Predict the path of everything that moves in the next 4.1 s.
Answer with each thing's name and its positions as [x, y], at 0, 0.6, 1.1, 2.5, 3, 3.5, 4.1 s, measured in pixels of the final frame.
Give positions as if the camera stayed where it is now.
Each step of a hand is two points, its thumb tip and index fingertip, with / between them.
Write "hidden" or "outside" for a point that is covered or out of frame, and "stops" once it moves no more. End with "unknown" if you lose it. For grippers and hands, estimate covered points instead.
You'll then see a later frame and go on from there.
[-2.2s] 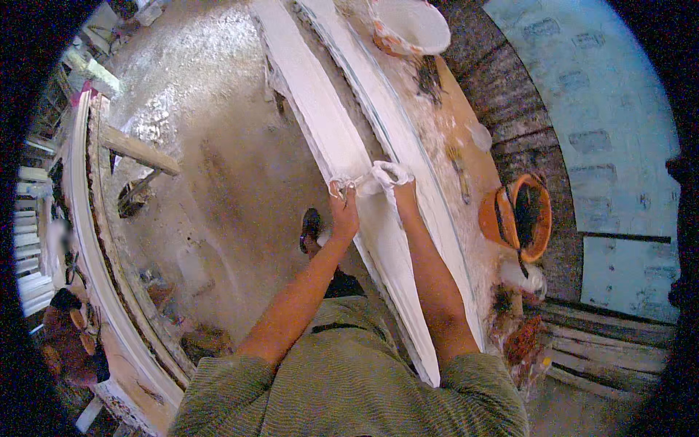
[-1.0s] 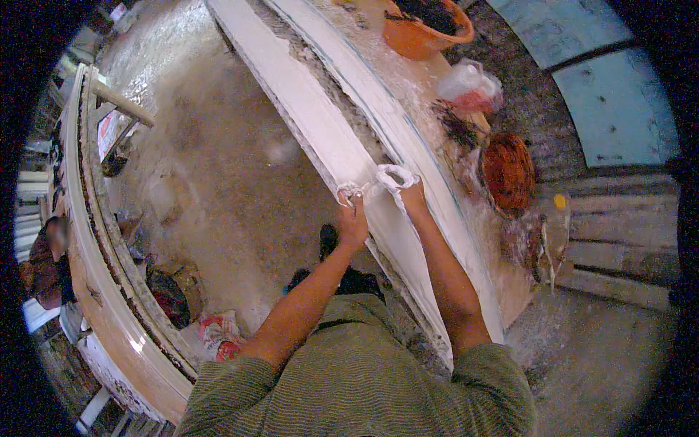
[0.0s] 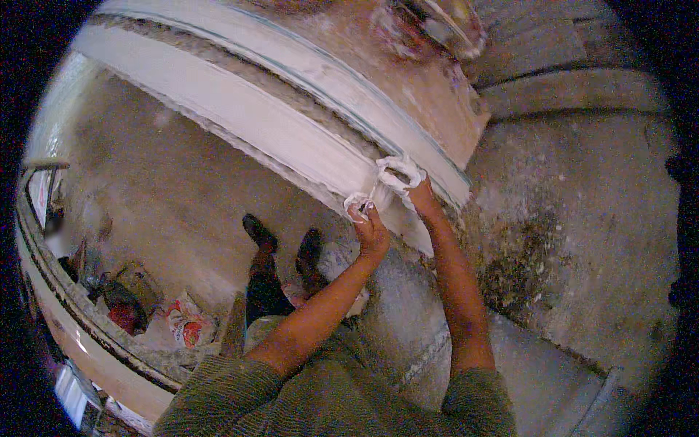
plaster-coated flat scraper: [375, 191] [425, 248] [416, 215] hidden hidden hidden hidden
left hand: [370, 198]/[357, 192] [422, 274]/[410, 260] [422, 222]/[405, 207] unknown
right hand: [382, 170]/[381, 156] [425, 251]/[431, 242] [440, 229]/[450, 219] [189, 10]/[191, 9] [105, 23]/[107, 19] unknown

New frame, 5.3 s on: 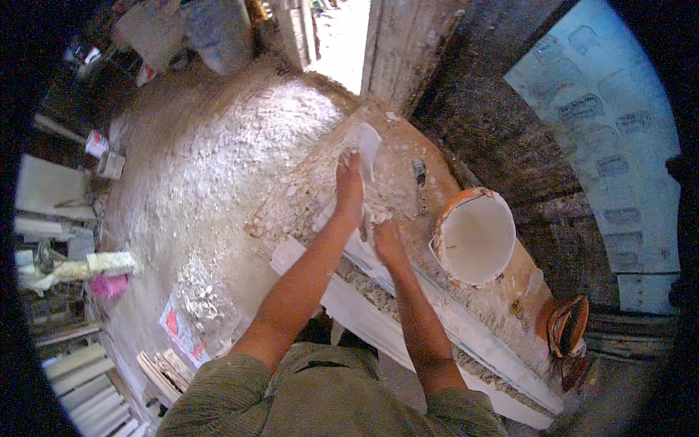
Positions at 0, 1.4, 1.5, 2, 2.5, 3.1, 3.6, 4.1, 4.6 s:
plaster-coated flat scraper: [371, 215] [401, 143] stops
plaster-coated flat scraper: [368, 146] [332, 151] [321, 174] [343, 198] [365, 215] [420, 271] [486, 324] [516, 352] [536, 376]
left hand: [357, 152]/[347, 150] [327, 164]/[316, 155] [319, 186]/[307, 175] [338, 211]/[330, 206] [358, 228]/[348, 219] [427, 287]/[422, 279] [493, 340]/[488, 334] [521, 368]/[516, 362] [542, 387]/[537, 382]
right hand: [369, 220]/[370, 217] [376, 210]/[382, 195] [364, 197]/[370, 181] [339, 193]/[343, 190] [369, 216]/[371, 208] [436, 282]/[436, 275] [501, 334]/[499, 328] [528, 361]/[527, 356] [546, 383]/[547, 379]

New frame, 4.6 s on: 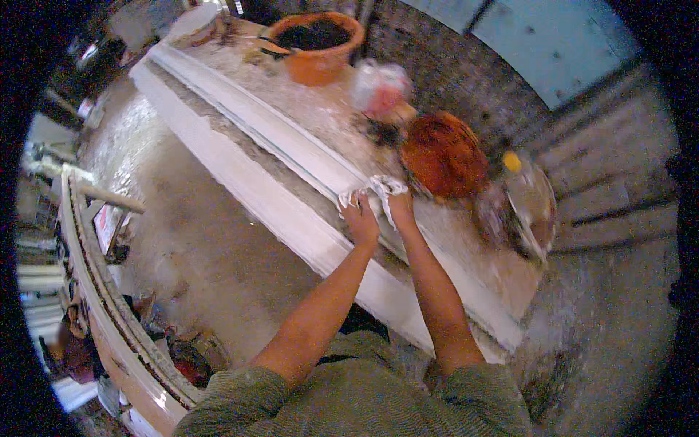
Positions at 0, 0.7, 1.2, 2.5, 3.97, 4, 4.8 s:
plaster-coated flat scraper: [367, 190] [476, 283] [513, 328] [303, 306] [116, 120] [118, 118] [125, 76]
left hand: [363, 191]/[357, 189] [473, 288]/[464, 280] [511, 331]/[502, 323] [295, 331]/[311, 318] [110, 134]/[118, 126] [112, 131]/[119, 122] [116, 86]/[122, 81]
right hand: [375, 184]/[376, 178] [483, 282]/[483, 274] [514, 327]/[515, 320] [455, 288]/[451, 280] [189, 82]/[191, 72] [188, 83]/[189, 72] [170, 53]/[172, 51]

